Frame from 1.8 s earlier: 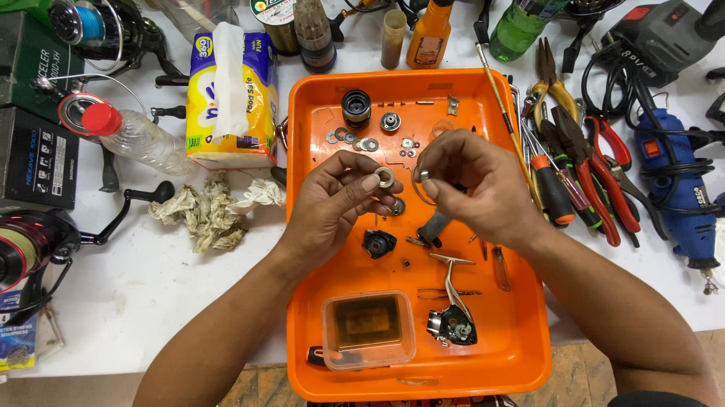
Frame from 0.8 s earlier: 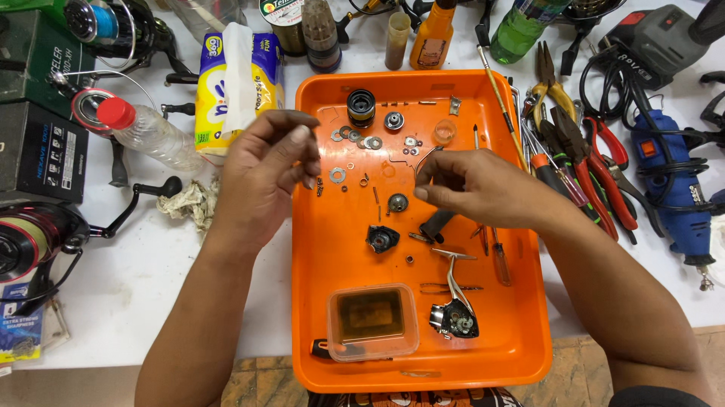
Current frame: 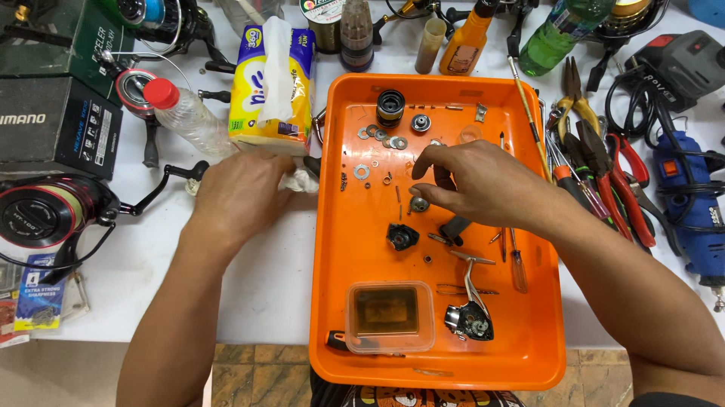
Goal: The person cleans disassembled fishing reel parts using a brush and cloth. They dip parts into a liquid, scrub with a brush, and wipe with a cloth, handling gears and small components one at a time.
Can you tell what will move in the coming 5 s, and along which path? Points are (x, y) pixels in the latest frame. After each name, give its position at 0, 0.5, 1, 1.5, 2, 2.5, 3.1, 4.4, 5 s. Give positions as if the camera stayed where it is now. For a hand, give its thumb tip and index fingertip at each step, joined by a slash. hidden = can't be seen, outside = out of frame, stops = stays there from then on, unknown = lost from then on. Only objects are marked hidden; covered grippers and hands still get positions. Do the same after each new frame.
stained white tissue: (300, 180) (421, 179) (414, 150) (432, 183) (422, 215) (427, 192) (426, 184) (426, 189) (429, 178)
left hand: (286, 192)/(289, 176) (407, 182)/(410, 175) (399, 167)/(390, 174) (410, 191)/(385, 184) (421, 188)/(413, 171) (435, 190)/(415, 163) (430, 190)/(419, 154) (432, 186)/(426, 223) (430, 180)/(436, 201)
right hand: (419, 190)/(420, 178) (435, 172)/(436, 167) (495, 140)/(479, 116) (486, 160)/(445, 129) (457, 214)/(391, 168) (451, 208)/(464, 127) (438, 186)/(436, 177) (436, 198)/(439, 184) (443, 185)/(446, 179)

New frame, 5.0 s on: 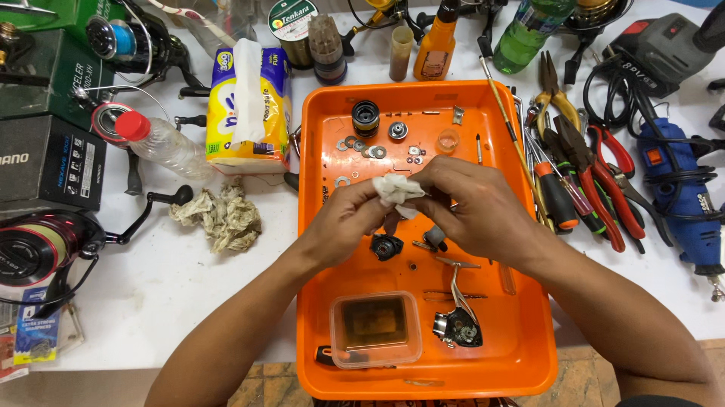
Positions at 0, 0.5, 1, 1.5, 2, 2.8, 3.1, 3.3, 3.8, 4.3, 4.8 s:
stained white tissue: (398, 191) (400, 222) (371, 176) (379, 184) (395, 198) (409, 221) (412, 228) (422, 250) (420, 227) (405, 208) (406, 237)
small metal ring bushing: hidden hidden hidden hidden hidden (416, 190) (411, 197) (408, 207) (390, 191) (390, 189) (401, 211)
left hand: (397, 194)/(405, 214) (410, 228)/(414, 215) (367, 170)/(377, 168) (376, 183)/(381, 179) (396, 195)/(380, 169) (375, 180)/(379, 177) (359, 189)/(365, 181) (410, 229)/(408, 192) (393, 203)/(392, 176) (396, 198)/(395, 175) (394, 213)/(404, 199)
right hand: (412, 197)/(413, 191) (419, 205)/(402, 185) (389, 210)/(392, 202) (389, 215)/(394, 212) (416, 192)/(417, 182) (421, 189)/(426, 184) (413, 198)/(419, 190) (408, 207)/(411, 200) (425, 202)/(422, 172) (402, 207)/(389, 190) (414, 216)/(404, 210)

